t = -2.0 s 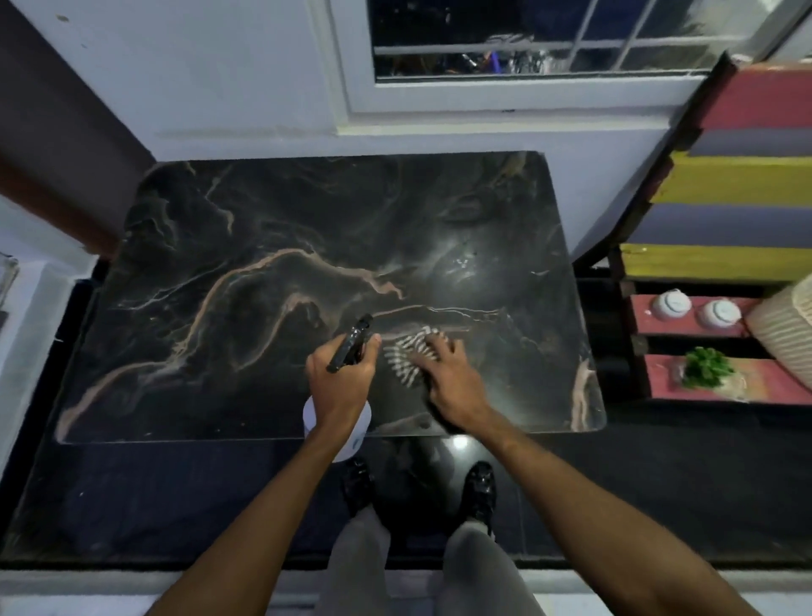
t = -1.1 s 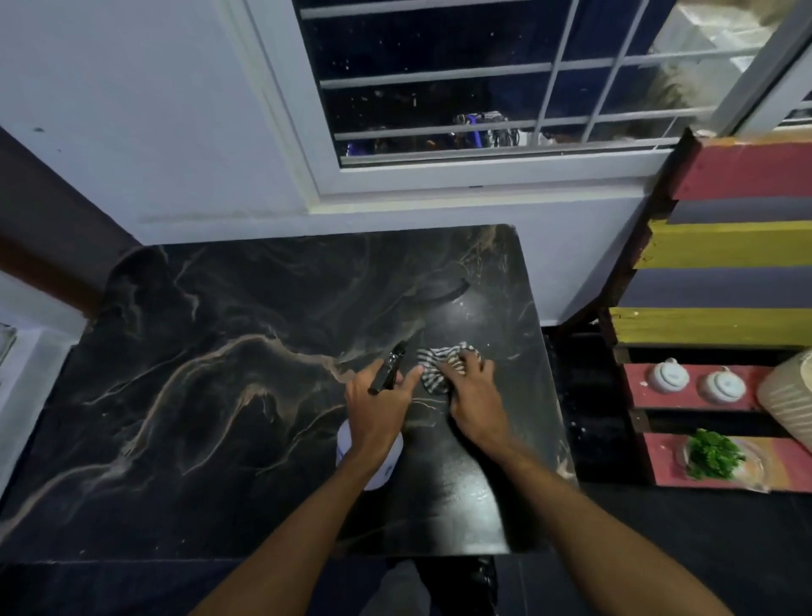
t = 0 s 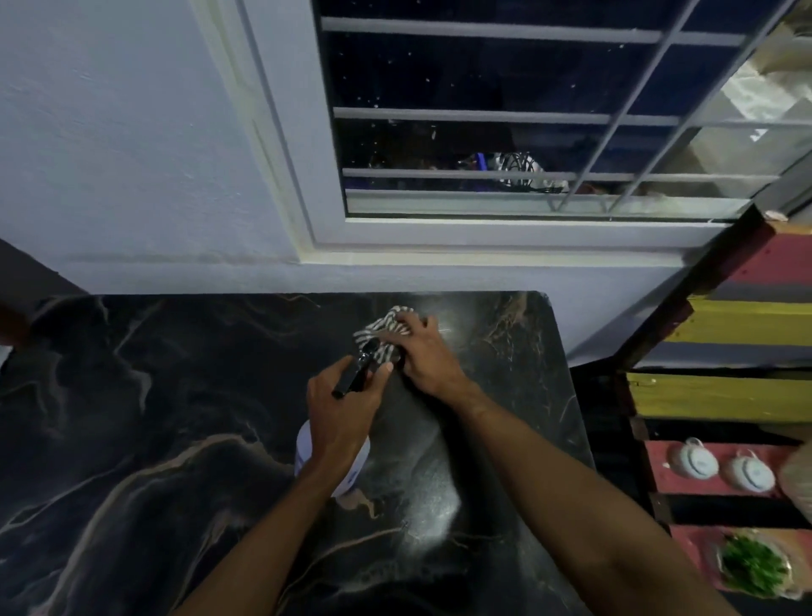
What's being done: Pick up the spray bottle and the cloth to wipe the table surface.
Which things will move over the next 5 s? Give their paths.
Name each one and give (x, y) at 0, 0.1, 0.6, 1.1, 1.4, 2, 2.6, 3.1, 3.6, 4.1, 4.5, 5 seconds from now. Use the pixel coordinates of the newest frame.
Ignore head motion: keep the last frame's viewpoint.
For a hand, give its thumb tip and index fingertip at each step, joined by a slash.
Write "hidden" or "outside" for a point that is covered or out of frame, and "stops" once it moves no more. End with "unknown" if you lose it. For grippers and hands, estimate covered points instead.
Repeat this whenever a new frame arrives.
white spray bottle with black nozzle: (337, 433) (347, 429) (424, 477) (382, 584) outside outside outside outside outside outside outside outside
black and white striped cloth: (384, 334) (451, 305) (523, 379) (500, 445) (387, 492) (396, 605) outside (598, 591) (578, 493) outside outside outside
left hand: (385, 365)/(376, 382) (393, 363)/(379, 389) (463, 400)/(452, 425) (423, 486)/(411, 525) (298, 565)/(279, 614) outside outside outside outside outside outside outside
right hand: (410, 353)/(380, 329) (470, 328)/(450, 296) (543, 416)/(515, 375) (524, 481)/(493, 438) (402, 530)/(373, 485) outside/(381, 588) outside outside/(588, 577) (603, 540)/(567, 485) outside outside outside

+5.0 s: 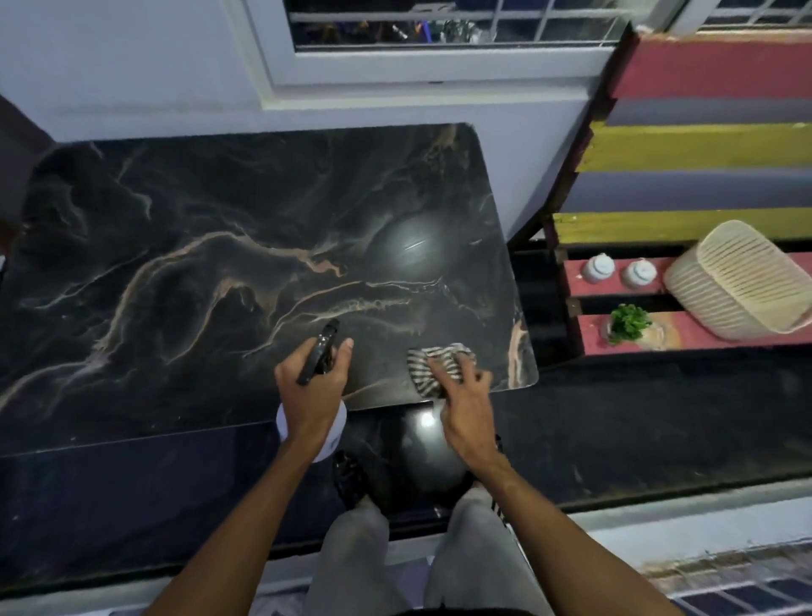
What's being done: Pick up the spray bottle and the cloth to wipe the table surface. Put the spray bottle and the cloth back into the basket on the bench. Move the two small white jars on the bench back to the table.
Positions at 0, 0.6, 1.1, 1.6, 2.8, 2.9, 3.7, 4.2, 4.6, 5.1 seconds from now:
white spray bottle with black nozzle: (313, 404) (501, 340) (641, 241) (763, 220) (719, 265) stops
black and white striped cloth: (438, 367) (560, 277) (693, 253) (807, 264) (737, 302) stops
small white jar: (598, 268) (598, 268) (598, 268) (598, 268) (598, 268) (598, 268) (594, 254) (373, 183) (208, 218) (192, 229)
small white jar: (639, 273) (639, 273) (639, 273) (639, 273) (639, 273) (639, 273) (648, 258) (489, 204) (349, 206) (352, 201)
left hand: (347, 343)/(334, 372) (526, 283)/(528, 308) (677, 200)/(674, 214) outside/(777, 212) (674, 221)/(680, 207) (639, 242)/(636, 221) (614, 262)/(600, 243) (404, 188)/(383, 164) (231, 220)/(202, 206) (214, 234)/(187, 214)
right hand: (457, 404)/(431, 361) (584, 304)/(557, 273) (710, 280)/(695, 246) (810, 285)/(803, 265) (748, 264)/(748, 256) (695, 270)/(697, 261) (637, 265)/(653, 255) (471, 216)/(490, 191) (335, 224)/(353, 196) (332, 214)/(356, 191)

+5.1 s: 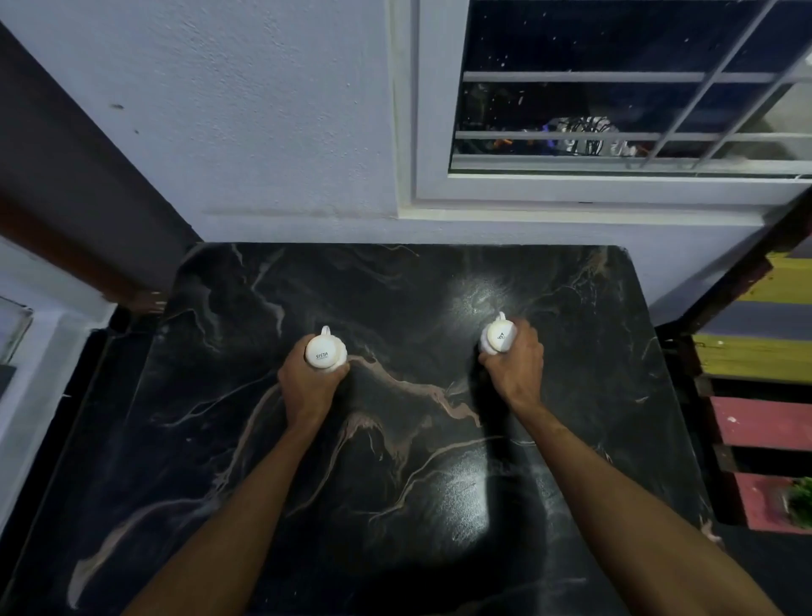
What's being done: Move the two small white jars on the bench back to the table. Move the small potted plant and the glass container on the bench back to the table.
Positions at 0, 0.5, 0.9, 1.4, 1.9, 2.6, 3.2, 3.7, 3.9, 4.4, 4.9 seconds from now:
small green potted plant: (798, 502) (798, 502) (798, 502) (798, 502) (798, 502) outside (798, 428) (469, 335) (417, 322) (416, 304) (416, 307)
round clear glass container: outside outside outside outside outside outside outside (533, 490) (453, 473) (425, 457) (417, 460)
left hand: (351, 366)/(328, 343) (349, 355)/(324, 330) (351, 363)/(295, 322) (629, 429)/(605, 371) outside outside outside/(795, 414) (488, 377)/(460, 325) (431, 361)/(408, 315) (425, 337)/(407, 300) (416, 346)/(396, 298)
right hand: (479, 353)/(507, 327) (483, 358)/(506, 328) (475, 374)/(516, 328) (740, 455)/(757, 434) outside outside outside (568, 509)/(560, 492) (488, 493)/(480, 465) (450, 472)/(451, 448) (446, 473)/(442, 452)

